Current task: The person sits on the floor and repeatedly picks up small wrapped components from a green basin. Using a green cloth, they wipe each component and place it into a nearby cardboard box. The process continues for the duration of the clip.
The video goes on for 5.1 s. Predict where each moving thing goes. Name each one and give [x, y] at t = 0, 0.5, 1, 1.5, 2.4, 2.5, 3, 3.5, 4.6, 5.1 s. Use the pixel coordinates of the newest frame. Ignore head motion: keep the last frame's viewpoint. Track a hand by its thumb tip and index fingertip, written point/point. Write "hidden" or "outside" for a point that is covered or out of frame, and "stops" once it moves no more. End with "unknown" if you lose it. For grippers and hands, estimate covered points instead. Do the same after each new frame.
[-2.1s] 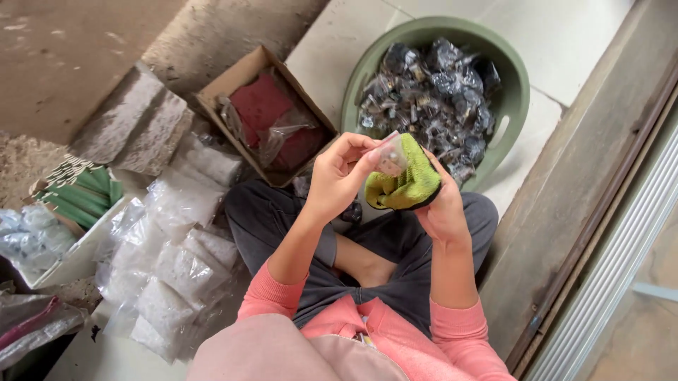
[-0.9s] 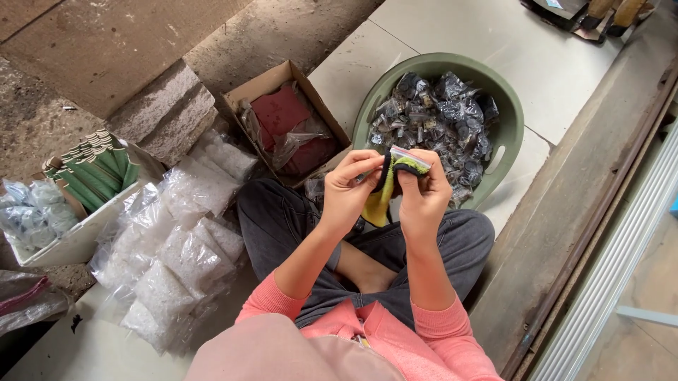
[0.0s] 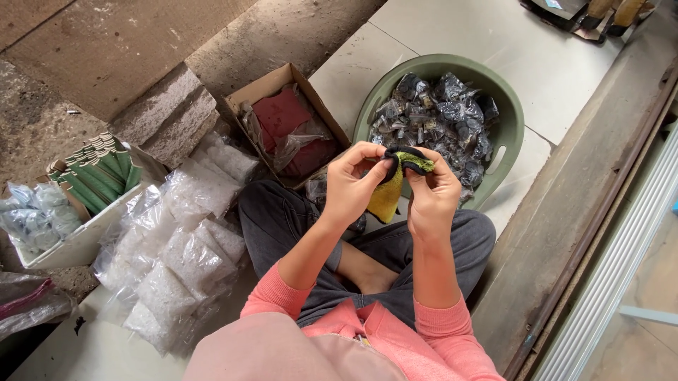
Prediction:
green cloth with black edging: [392, 182] [397, 197] [383, 183] [392, 179] [400, 189] [397, 192] [394, 177] [393, 200] [397, 184] [397, 187]
small clear zip bag of components: [407, 156] [402, 157] [397, 159] [402, 154] [383, 170] [384, 169] [385, 167] [368, 192] [395, 171] [387, 176]
left hand: [391, 159]/[390, 154] [398, 179]/[397, 159] [372, 156]/[380, 161] [364, 161]/[372, 145] [372, 147]/[376, 144] [377, 151]/[381, 148] [373, 159]/[381, 161] [375, 168]/[376, 180] [384, 163]/[413, 159] [371, 154]/[409, 150]
right hand: [415, 160]/[409, 156] [422, 154]/[412, 159] [417, 157]/[400, 161] [417, 156]/[420, 164] [397, 178]/[397, 165] [388, 179]/[388, 169] [400, 170]/[392, 170] [406, 170]/[385, 174] [389, 176]/[395, 150] [409, 169]/[390, 173]

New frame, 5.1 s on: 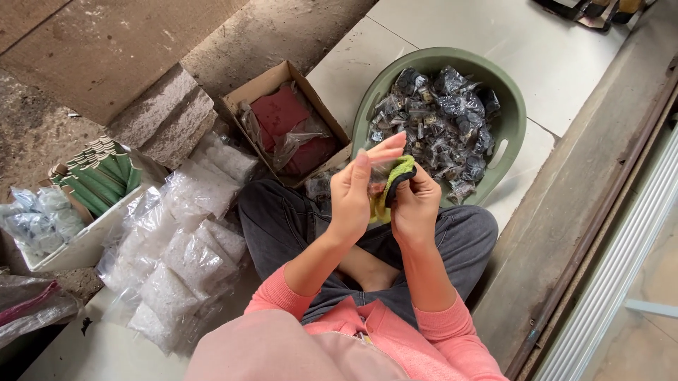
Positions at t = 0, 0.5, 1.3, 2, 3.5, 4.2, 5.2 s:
green cloth with black edging: [394, 183] [388, 184] [397, 170] [389, 202] [425, 236] [438, 218] [410, 192]
small clear zip bag of components: [381, 173] [376, 170] [381, 161] [360, 175] hidden hidden hidden
small clear zip bag with brass component: hidden hidden hidden hidden hidden [426, 162] [403, 185]
left hand: [364, 151]/[404, 146] [362, 142]/[402, 152] [394, 161]/[389, 156] [350, 168]/[357, 168] [408, 179]/[407, 177] [423, 170]/[423, 162] [401, 177]/[400, 172]
right hand: [405, 165]/[387, 169] [395, 173]/[391, 174] [389, 160]/[395, 164] [403, 184]/[396, 181] [438, 224]/[427, 220] [454, 208]/[442, 201] [426, 175]/[414, 183]

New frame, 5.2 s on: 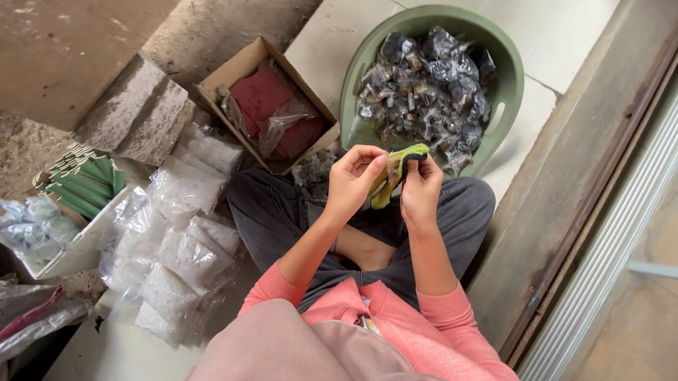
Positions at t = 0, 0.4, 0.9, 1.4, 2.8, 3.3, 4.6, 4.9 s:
green cloth with black edging: [397, 171] [384, 171] [362, 183] [365, 181] [390, 164] [363, 175] [373, 185] [369, 169]
small clear zip bag with brass component: [388, 167] [379, 168] hidden hidden [361, 164] [359, 163] [355, 168] [364, 158]
left hand: [384, 158]/[383, 153] [373, 163]/[374, 158] [355, 165]/[364, 153] [363, 168]/[355, 161] [348, 159]/[353, 160] [355, 158]/[358, 161] [344, 152]/[346, 151] [350, 159]/[354, 161]
right hand: [413, 153]/[401, 162] [404, 146]/[392, 159] [373, 159]/[377, 154] [371, 150]/[364, 165] [395, 149]/[388, 144] [368, 165]/[371, 168] [372, 164]/[362, 157] [368, 166]/[368, 164]

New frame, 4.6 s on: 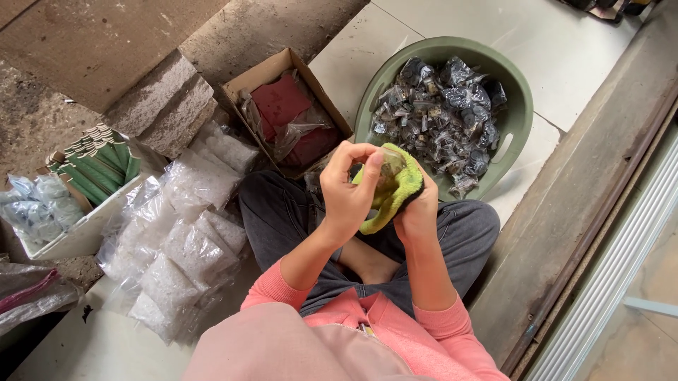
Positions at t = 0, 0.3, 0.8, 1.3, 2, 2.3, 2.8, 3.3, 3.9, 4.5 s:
green cloth with black edging: [397, 188] [393, 173] [398, 177] [396, 182] [387, 189] [387, 171] [382, 176] [386, 177] [391, 182] [417, 167]
small clear zip bag with brass component: [387, 167] [392, 161] [391, 162] [411, 154] [393, 154] [383, 149] [402, 152] [392, 154] [392, 161] [392, 167]
left hand: [379, 152]/[380, 151] [384, 158]/[386, 161] [372, 148]/[375, 154] [377, 162]/[376, 177] [383, 161]/[381, 157] [374, 153]/[371, 154] [374, 151]/[381, 148] [382, 155]/[378, 169] [383, 153]/[388, 165] [406, 177]/[395, 164]
right hand: [398, 167]/[388, 161] [393, 170]/[392, 169] [396, 167]/[392, 159] [415, 150]/[414, 153] [399, 163]/[402, 176] [416, 158]/[407, 153] [417, 156]/[415, 150] [405, 159]/[406, 170] [411, 154]/[411, 176] [422, 154]/[427, 168]

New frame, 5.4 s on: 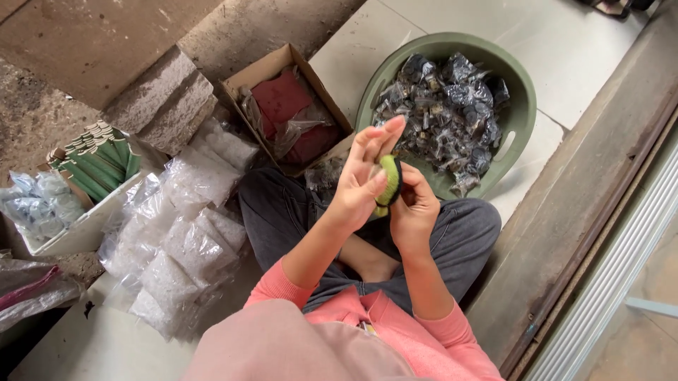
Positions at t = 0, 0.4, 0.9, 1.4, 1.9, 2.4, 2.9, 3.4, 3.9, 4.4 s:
green cloth with black edging: [388, 183] [399, 190] [361, 196] [352, 206] [394, 216] [441, 211] [441, 193] [432, 154] [396, 198] [397, 185]
small clear zip bag with brass component: [375, 169] [388, 174] [330, 176] [320, 173] hidden hidden hidden hidden hidden hidden
small clear zip bag with dark component: hidden hidden hidden hidden hidden [429, 140] [435, 135] [414, 139] [392, 164] hidden
left hand: [386, 170]/[379, 133] [390, 173]/[388, 139] [320, 175]/[321, 167] [311, 176]/[314, 165] [362, 166]/[368, 159] [441, 146]/[432, 142] [433, 131]/[429, 128] [420, 153]/[411, 128] [392, 165]/[391, 160] [396, 174]/[400, 176]
right hand: [385, 181]/[390, 176] [415, 173]/[416, 172] [369, 192]/[359, 168] [344, 195]/[343, 186] [418, 208]/[407, 208] [456, 205]/[451, 196] [453, 187]/[461, 171] [417, 160]/[438, 133] [408, 166]/[398, 174] [404, 168]/[403, 173]

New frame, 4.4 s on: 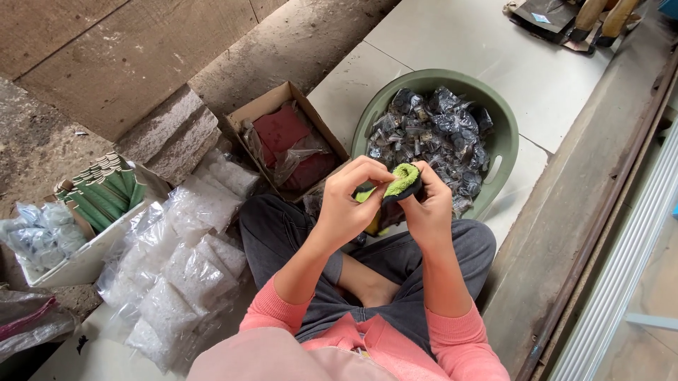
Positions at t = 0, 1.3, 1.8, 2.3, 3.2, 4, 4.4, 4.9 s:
green cloth with black edging: [392, 190] [378, 187] [380, 184] [384, 194] [387, 198] [386, 193] [391, 189] [391, 187]
small clear zip bag with dark component: hidden [372, 165] [366, 175] [384, 174] [383, 169] [372, 166] [378, 174] [377, 179]
left hand: [390, 179]/[394, 180] [363, 163]/[369, 154] [364, 179]/[366, 180] [369, 171]/[374, 174] [371, 154]/[389, 147] [375, 167]/[382, 161] [379, 177]/[389, 167] [376, 179]/[382, 170]
right hand: [397, 176]/[398, 182] [375, 175]/[369, 187] [381, 173]/[374, 179] [396, 170]/[390, 180] [397, 178]/[395, 168] [376, 185]/[390, 166] [389, 183]/[392, 192] [395, 176]/[395, 190]

